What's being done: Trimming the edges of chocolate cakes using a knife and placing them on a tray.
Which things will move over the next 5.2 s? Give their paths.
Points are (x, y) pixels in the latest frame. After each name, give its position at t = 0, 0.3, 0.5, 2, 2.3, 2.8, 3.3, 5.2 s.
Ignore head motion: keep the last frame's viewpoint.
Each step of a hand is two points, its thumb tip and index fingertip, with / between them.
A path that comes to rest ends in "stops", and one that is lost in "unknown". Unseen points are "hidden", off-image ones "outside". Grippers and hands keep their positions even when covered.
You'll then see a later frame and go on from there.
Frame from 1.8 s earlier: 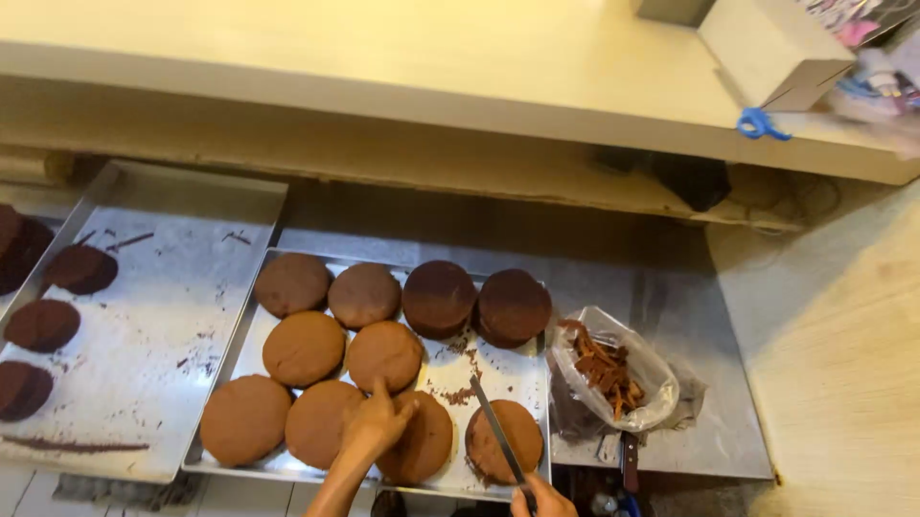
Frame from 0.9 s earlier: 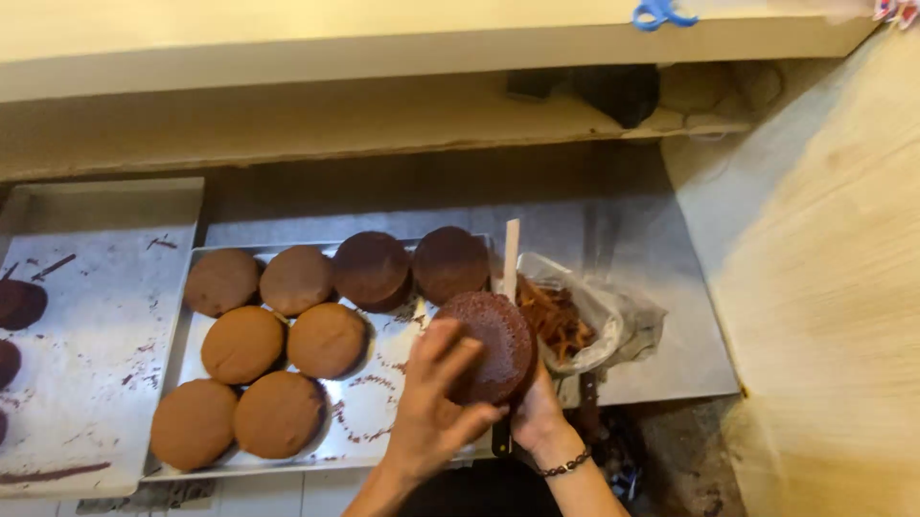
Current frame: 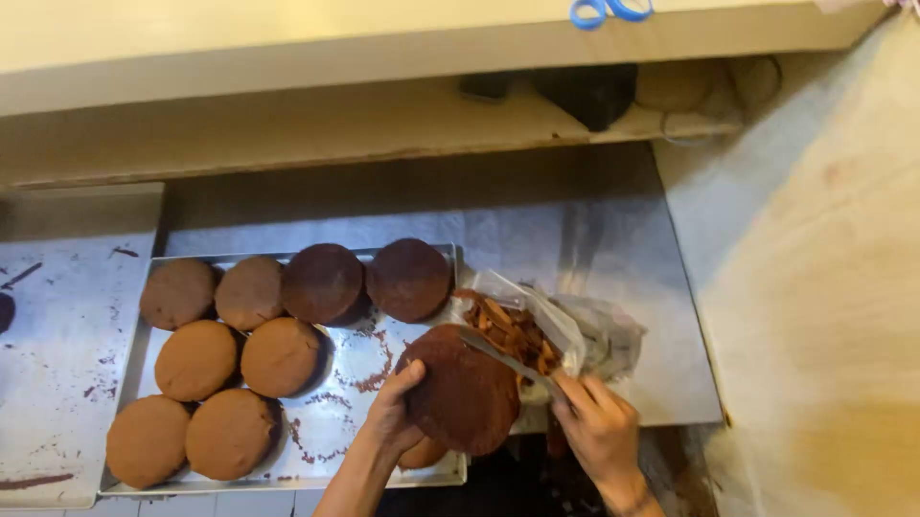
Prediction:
long knife with black handle: (520, 368) (513, 366) (513, 373) (494, 348) (505, 337) (523, 318) (499, 365) hidden
round chocolate cake: (459, 389) (472, 407) (477, 412) (467, 394) (462, 385) (460, 371) (456, 389) (336, 429)
left hand: (418, 364)/(448, 338) (445, 372)/(473, 351) (463, 381)/(486, 362) (437, 358)/(473, 345) (457, 359)/(477, 350) (400, 367)/(445, 343) (410, 351)/(448, 342) (298, 432)/(316, 406)
right hand: (554, 395)/(554, 371) (553, 395)/(552, 369) (550, 392)/(549, 369) (531, 372)/(525, 347) (518, 358)/(512, 339) (525, 354)/(502, 360) (540, 389)/(537, 362) unknown

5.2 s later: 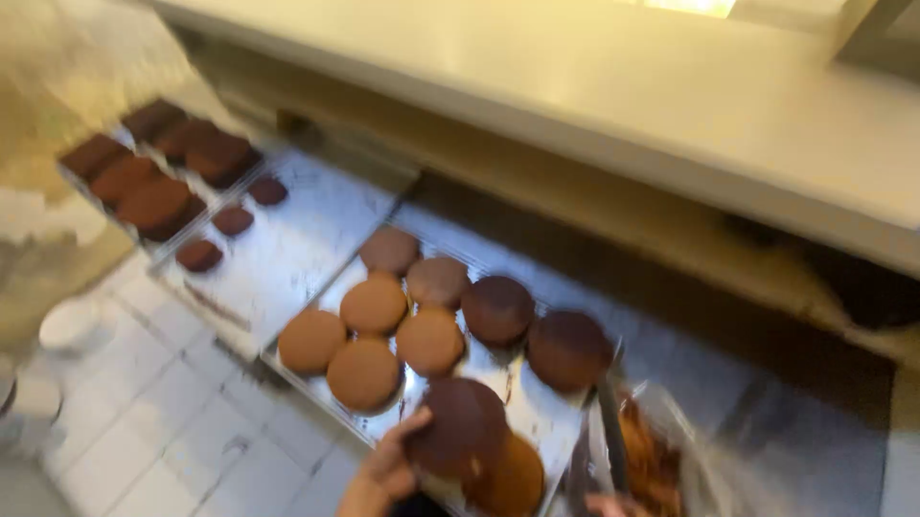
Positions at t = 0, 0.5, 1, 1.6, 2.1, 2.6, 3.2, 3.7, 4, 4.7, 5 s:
long knife with black handle: hidden (525, 395) (461, 361) (471, 359) (489, 387) (505, 413) (524, 334) (616, 441) (655, 469) (660, 468) outside
round chocolate cake: (457, 428) (431, 397) (441, 401) (435, 414) stops
round chocolate cake: (430, 342) (430, 342) (430, 342) (430, 342) (430, 342) (427, 344) (452, 357) (522, 401) (598, 450) (659, 512) (651, 510)
left hand: (426, 408)/(444, 396) (431, 453)/(429, 392) (405, 418)/(402, 372) (378, 366)/(377, 355) (427, 311)/(411, 289) (428, 335)/(424, 313) (419, 400)/(439, 340) (488, 372)/(521, 373) (561, 409)/(590, 408) (647, 476)/(666, 471) (657, 499)/(670, 478)

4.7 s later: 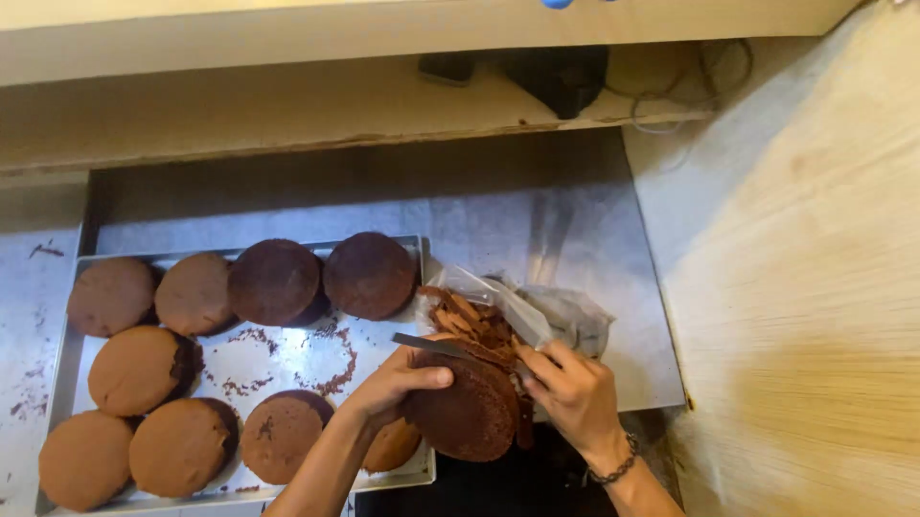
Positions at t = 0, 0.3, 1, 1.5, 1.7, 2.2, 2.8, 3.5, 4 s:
long knife with black handle: (463, 355) (521, 367) (516, 262) (508, 320) (503, 349) (480, 344) (493, 295) (493, 352) (484, 356)
round chocolate cake: (461, 402) (459, 405) (467, 347) (397, 339) (415, 356) (443, 383) (452, 394) (406, 355) (439, 391)
left hand: (443, 377)/(470, 353) (460, 390)/(477, 356) (414, 296)/(453, 292) (365, 325)/(416, 306) (376, 329)/(424, 311) (404, 349)/(439, 328) (444, 371)/(465, 340) (364, 342)/(407, 323) (404, 356)/(436, 337)
right hand: (527, 379)/(528, 357) (544, 386)/(546, 366) (489, 364)/(477, 358) unknown

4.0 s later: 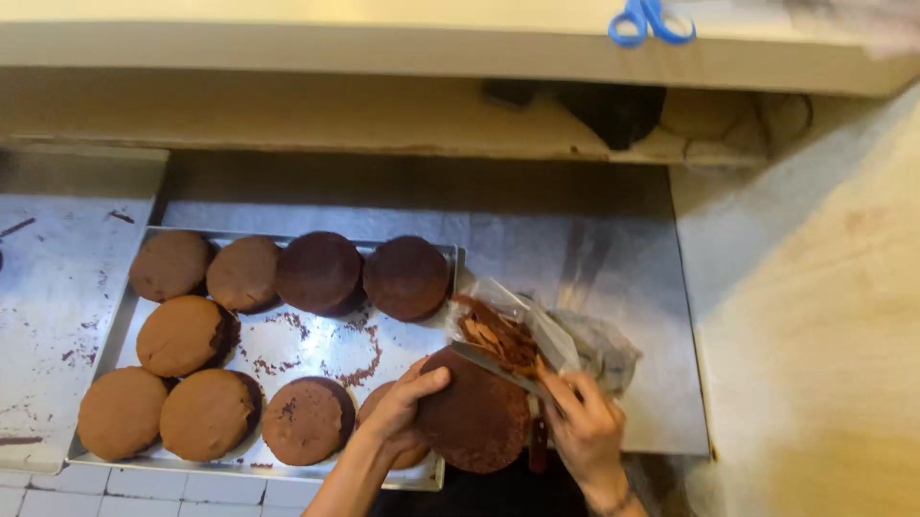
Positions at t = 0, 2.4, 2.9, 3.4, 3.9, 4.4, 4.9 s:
long knife with black handle: (515, 378) hidden hidden (456, 319) (408, 323) (418, 330) (474, 333)
round chocolate cake: (473, 409) (503, 318) (405, 355) (256, 411) (211, 436) (334, 379) (316, 391)
left hand: (436, 368)/(468, 351) (452, 312)/(473, 309) unknown

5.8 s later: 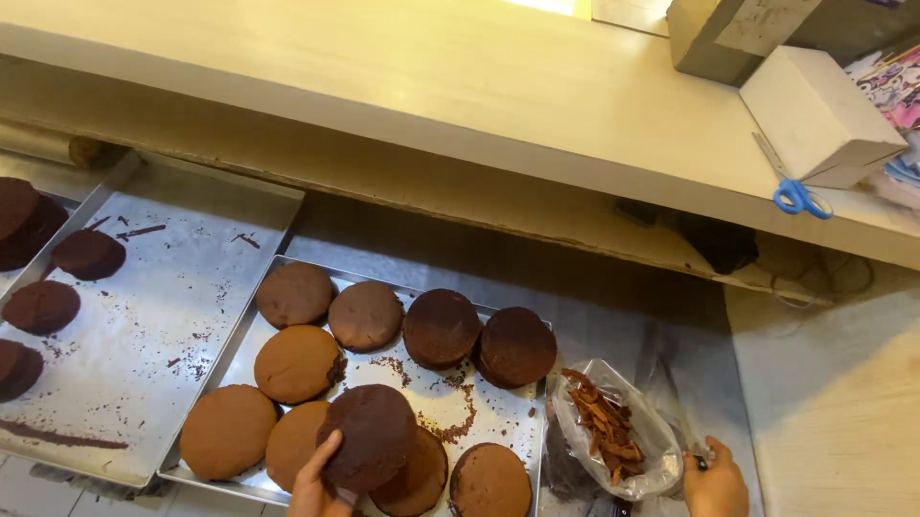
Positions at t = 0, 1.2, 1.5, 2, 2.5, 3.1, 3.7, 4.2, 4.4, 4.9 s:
long knife with black handle: (681, 424) (653, 492) stops
round chocolate cake: (367, 438) (443, 457) (435, 457) (364, 442) (247, 435) (245, 462) (248, 471) (213, 502) (220, 514) (289, 451)
round chocolate cake: (298, 444) (298, 444) (298, 444) (298, 444) (298, 444) (298, 444) (298, 444) (318, 436) (308, 450) (394, 389)
left hand: (337, 433)/(353, 414) (410, 464)/(421, 424) (402, 462)/(406, 420) (327, 443)/(338, 421) (207, 455)/(218, 426) (211, 477)/(224, 446) (202, 494)/(216, 462) outside/(171, 503) outside/(178, 514) (284, 469)/(258, 439)
right hand: (685, 452)/(713, 437) (471, 460)/(468, 438) (465, 460)/(468, 437) (517, 444)/(519, 423) (418, 429)/(426, 402) (457, 435)/(460, 420) (404, 442)/(405, 420) (337, 414)/(354, 395) (331, 432)/(345, 409) (432, 382)/(427, 359)

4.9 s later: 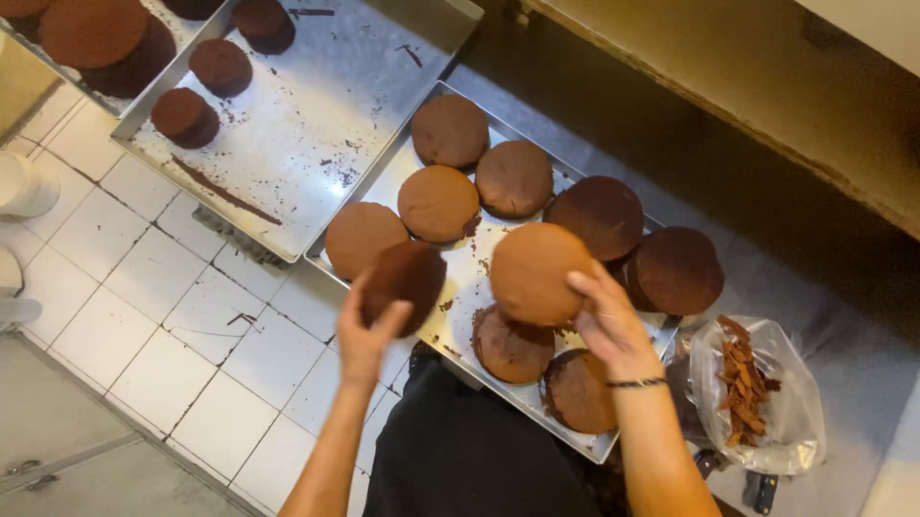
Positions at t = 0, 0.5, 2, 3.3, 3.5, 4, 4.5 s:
long knife with black handle: (766, 488) (766, 488) (725, 427) (743, 474) (723, 422) (781, 393) (761, 456)
round chocolate cake: (402, 287) (428, 303) stops
round chocolate cake: (540, 274) (610, 316) (915, 480) outside outside outside (888, 468)
left hand: (405, 306)/(385, 269) (485, 330)/(498, 292) (663, 345)/(682, 336) (734, 413)/(729, 404) (747, 433)/(738, 433) (849, 441)/(809, 423) (675, 359)/(692, 368)
right hand: (570, 278)/(565, 251) (601, 322)/(590, 283) (723, 437)/(743, 428) outside/(843, 515) (812, 497)/(835, 482) (826, 471)/(788, 455) outside/(846, 509)

